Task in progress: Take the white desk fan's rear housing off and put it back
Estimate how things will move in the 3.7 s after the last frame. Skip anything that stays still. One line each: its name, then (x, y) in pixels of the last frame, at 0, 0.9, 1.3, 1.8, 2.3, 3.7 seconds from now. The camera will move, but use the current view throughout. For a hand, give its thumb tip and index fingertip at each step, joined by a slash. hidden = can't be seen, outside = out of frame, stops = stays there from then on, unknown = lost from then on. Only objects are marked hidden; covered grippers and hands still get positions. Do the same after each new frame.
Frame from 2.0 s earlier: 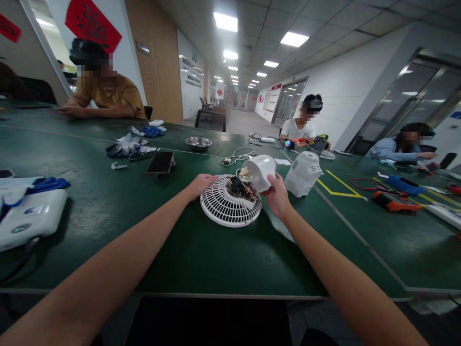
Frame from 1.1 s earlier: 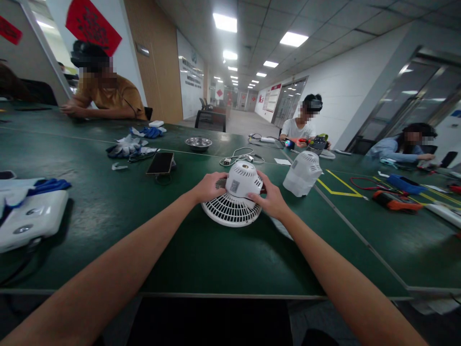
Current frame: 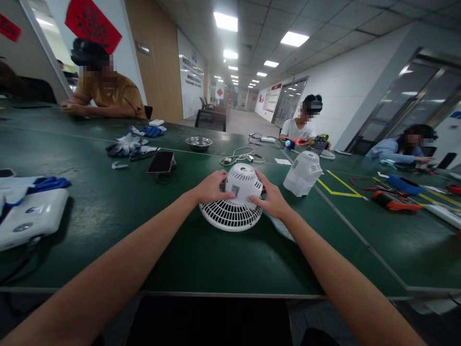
white round fan grille with motor: (231, 207) (231, 206) (236, 203) (237, 204) (237, 204) (239, 198)
small white vented rear housing: (243, 183) (244, 184) (244, 185) (245, 185) (245, 185) (253, 180)
left hand: (234, 196)/(235, 183) (234, 199)/(235, 183) (235, 198)/(239, 167) (237, 205)/(242, 163) (238, 205)/(243, 166) (220, 170)/(223, 176)
right hand: (249, 198)/(253, 169) (246, 199)/(254, 167) (248, 202)/(255, 169) (252, 207)/(252, 172) (252, 207)/(251, 173) (253, 197)/(264, 170)

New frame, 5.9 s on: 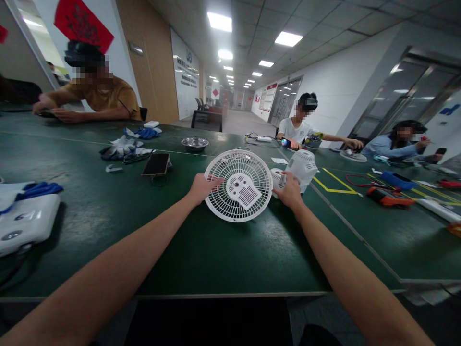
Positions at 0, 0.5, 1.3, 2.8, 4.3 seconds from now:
large white plastic fan casing: (302, 170) (302, 169) (296, 157) (300, 167) (303, 167)
right hand: (275, 186)/(282, 173) (295, 181)/(315, 172) (284, 174)/(304, 167) (301, 171)/(318, 161) (303, 169)/(322, 161)

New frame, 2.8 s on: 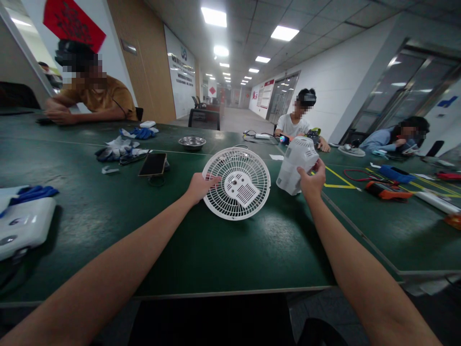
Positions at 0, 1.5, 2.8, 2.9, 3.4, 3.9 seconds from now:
small white vented rear housing: hidden hidden (273, 172) (273, 175) (272, 182) (274, 186)
large white plastic fan casing: (298, 163) (301, 163) (305, 171) stops
right hand: (300, 168)/(317, 157) (302, 165)/(320, 157) (268, 178)/(278, 166) (268, 180)/(277, 169) (266, 196)/(276, 172) (299, 172)/(324, 163)

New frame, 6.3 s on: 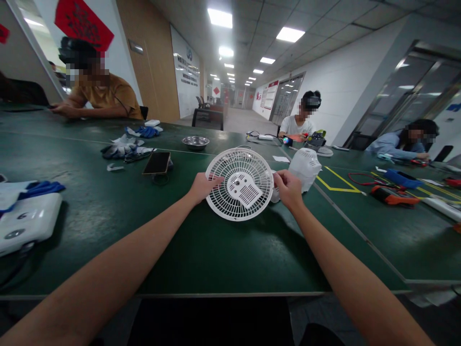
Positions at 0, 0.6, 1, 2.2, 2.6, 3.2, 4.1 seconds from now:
white round fan grille with motor: (239, 184) (238, 182) (235, 191) (233, 199) (233, 199) (233, 201) (232, 206)
small white vented rear housing: (276, 190) (276, 190) (276, 190) (268, 181) (266, 175) (245, 175) (243, 181)
left hand: (223, 179)/(222, 179) (222, 173)/(220, 178) (207, 161)/(220, 178) (220, 177)/(218, 182) (219, 176)/(217, 181) (226, 183)/(229, 168) (234, 194)/(234, 181)
right hand: (274, 174)/(274, 178) (256, 179)/(250, 185) (253, 187)/(267, 171) (265, 191)/(279, 173) (277, 171)/(269, 173) (251, 192)/(259, 165) (248, 198)/(252, 171)

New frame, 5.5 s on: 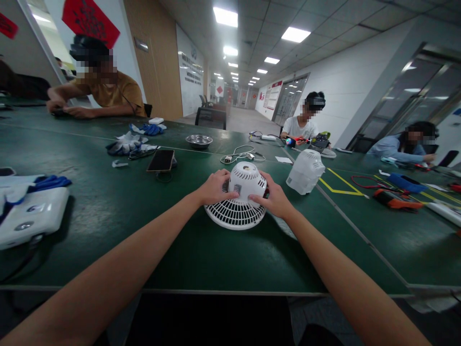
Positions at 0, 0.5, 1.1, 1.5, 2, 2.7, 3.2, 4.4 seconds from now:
white round fan grille with motor: (236, 205) (236, 204) (236, 204) (236, 204) (241, 201) (241, 201) (241, 201) (240, 196)
left hand: (239, 194)/(237, 181) (239, 194)/(237, 183) (238, 196)/(236, 183) (237, 196)/(238, 179) (237, 199)/(239, 161) (241, 204)/(245, 164) (241, 204)/(245, 167) (226, 178)/(224, 170)
right hand: (251, 197)/(255, 171) (249, 197)/(257, 170) (250, 197)/(257, 171) (251, 196)/(258, 170) (253, 203)/(257, 170) (255, 204)/(257, 171) (256, 204)/(257, 172) (265, 193)/(262, 180)

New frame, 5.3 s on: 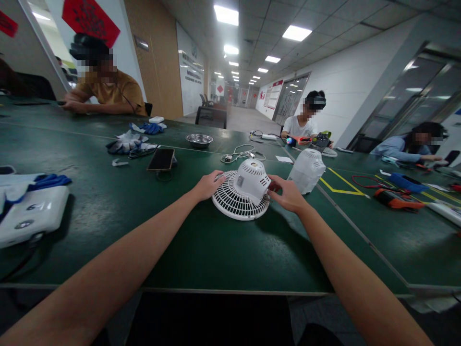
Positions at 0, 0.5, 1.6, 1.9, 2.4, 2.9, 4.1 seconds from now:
right hand: (269, 192)/(263, 177) (268, 192)/(264, 179) (268, 193)/(264, 186) (267, 194)/(265, 191) (266, 194)/(264, 190) (267, 192)/(263, 186) (268, 192)/(265, 190)

